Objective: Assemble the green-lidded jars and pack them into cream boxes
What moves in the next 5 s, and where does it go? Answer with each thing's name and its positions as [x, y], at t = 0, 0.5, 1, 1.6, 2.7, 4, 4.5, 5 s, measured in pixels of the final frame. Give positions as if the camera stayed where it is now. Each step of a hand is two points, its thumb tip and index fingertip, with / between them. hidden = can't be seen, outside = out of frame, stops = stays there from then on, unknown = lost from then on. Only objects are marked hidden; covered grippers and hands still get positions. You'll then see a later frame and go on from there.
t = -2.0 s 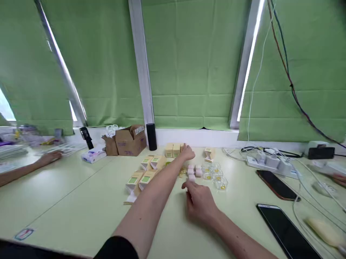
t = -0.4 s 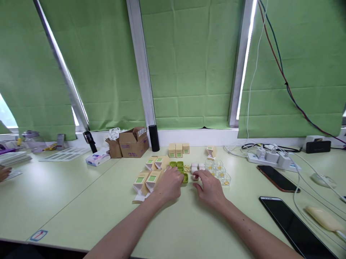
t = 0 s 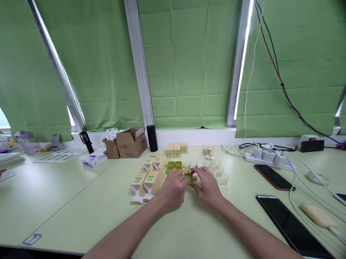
green jar lid: [188, 177] [193, 172] [195, 169] [196, 175] [176, 160] [183, 168] [187, 170] [188, 172]
left hand: [185, 185]/[187, 188] [181, 174]/[187, 165] [184, 176]/[189, 161] [191, 180]/[196, 166] [181, 164]/[177, 157] [184, 168]/[185, 163] [186, 169]/[189, 167] [187, 170]/[190, 169]
right hand: [194, 183]/[190, 171] [197, 176]/[197, 164] [199, 171]/[199, 164] [199, 167]/[197, 174] [190, 185]/[185, 180] [195, 170]/[194, 171] [200, 166]/[202, 172] [195, 172]/[198, 170]

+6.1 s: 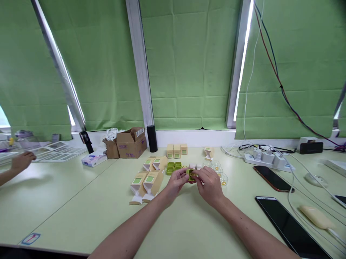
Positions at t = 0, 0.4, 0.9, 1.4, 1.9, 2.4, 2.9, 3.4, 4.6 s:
left hand: [191, 177]/[194, 171] [192, 178]/[194, 171] [192, 179]/[194, 172] [188, 172]/[189, 167] [191, 173]/[189, 167] [191, 172]/[188, 174] [191, 171]/[188, 174] [191, 171]/[188, 175] [187, 168]/[186, 171]
right hand: [196, 174]/[192, 175] [196, 175]/[193, 177] [195, 176]/[192, 178] [198, 177]/[191, 168] [195, 177]/[191, 167] [195, 178]/[191, 167] [195, 177]/[191, 167] [195, 177]/[191, 167] [197, 176]/[192, 164]

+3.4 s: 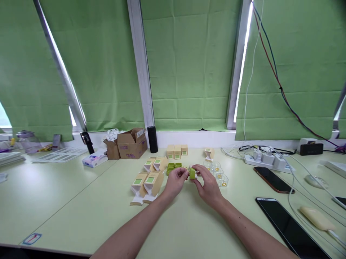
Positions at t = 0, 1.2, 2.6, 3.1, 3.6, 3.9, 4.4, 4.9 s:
left hand: [191, 171]/[188, 175] [187, 169]/[186, 172] [188, 177]/[190, 167] [189, 177]/[190, 167] [189, 177]/[190, 167] [187, 175]/[188, 164] [187, 178]/[193, 167] [191, 178]/[192, 167]
right hand: [196, 178]/[192, 168] [197, 177]/[193, 165] [196, 177]/[189, 173] [196, 177]/[190, 174] [196, 177]/[190, 174] [196, 176]/[194, 169] [199, 169]/[196, 170] [200, 169]/[194, 171]

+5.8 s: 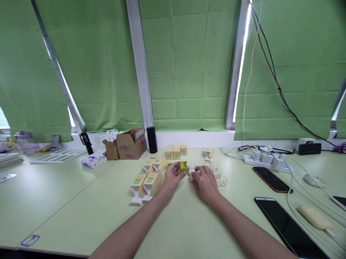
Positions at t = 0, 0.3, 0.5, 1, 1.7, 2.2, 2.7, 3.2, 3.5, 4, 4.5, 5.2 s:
green jar lid: [184, 166] [182, 166] [181, 166] [183, 167] [184, 169] [187, 171] [189, 173] [190, 174] [190, 174] [191, 171] [188, 168] [186, 172]
white inner cap: [192, 178] [193, 175] [194, 170] [196, 170] [197, 170] [194, 171] [194, 173] [195, 174] [194, 174] [195, 172] [192, 171] [191, 174]
left hand: [187, 171]/[181, 163] [186, 172]/[180, 162] [185, 172]/[179, 161] [187, 174]/[182, 163] [186, 175]/[184, 164] [186, 178]/[186, 166] [187, 180]/[188, 168] [189, 181]/[189, 170] [190, 181]/[189, 170] [190, 176]/[189, 163] [190, 175]/[188, 163] [191, 173]/[192, 167]
right hand: [196, 179]/[193, 178] [195, 177]/[193, 175] [196, 170]/[196, 169] [198, 170]/[198, 168] [197, 169]/[196, 168] [193, 172]/[194, 169] [193, 172]/[192, 170] [194, 172]/[191, 172] [193, 172]/[191, 173] [194, 170]/[193, 170] [192, 174]/[193, 172] [194, 178]/[187, 170]

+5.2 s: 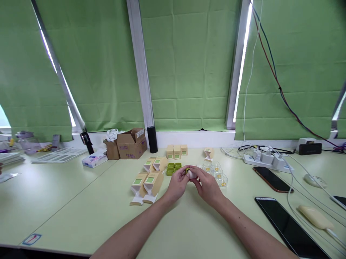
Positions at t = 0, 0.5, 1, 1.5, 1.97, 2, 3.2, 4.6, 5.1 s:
green jar lid: [187, 172] [187, 170] [187, 171] [186, 173] [185, 173] [185, 173] [192, 170] [187, 169] [182, 166]
left hand: [192, 173]/[192, 166] [193, 172]/[191, 165] [193, 174]/[192, 166] [195, 176]/[193, 168] [194, 176]/[193, 168] [194, 176]/[193, 168] [186, 175]/[187, 164] [190, 174]/[186, 165] [186, 170]/[181, 164]
right hand: [194, 177]/[187, 169] [194, 176]/[187, 168] [195, 177]/[188, 169] [194, 178]/[187, 170] [193, 178]/[186, 170] [193, 178]/[186, 170] [196, 169]/[197, 167] [200, 167]/[197, 173] [217, 171]/[217, 172]

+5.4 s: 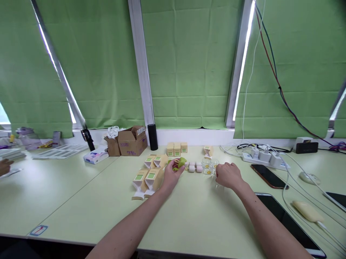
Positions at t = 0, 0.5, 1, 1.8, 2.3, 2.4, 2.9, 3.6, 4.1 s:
green jar lid: [181, 162] [181, 162] [180, 161] [182, 160] [184, 162] [184, 163] [185, 164] [187, 166] [187, 168]
clear jar with gold center: [220, 181] [192, 179] [191, 180] [191, 181] [194, 177] [194, 176] stops
left hand: [186, 166]/[182, 161] [185, 165]/[181, 160] [184, 163]/[180, 162] [184, 162]/[181, 162] [186, 164]/[183, 164] [186, 164]/[183, 165] [186, 164]/[186, 165] [190, 168]/[188, 166] [190, 172]/[188, 167]
right hand: [220, 178]/[219, 177] [192, 184]/[192, 181] [200, 181]/[195, 176] [194, 186]/[190, 174] [194, 180]/[193, 172] [194, 179]/[194, 171] [192, 175]/[191, 167] [191, 174]/[192, 166] [190, 178]/[191, 166]

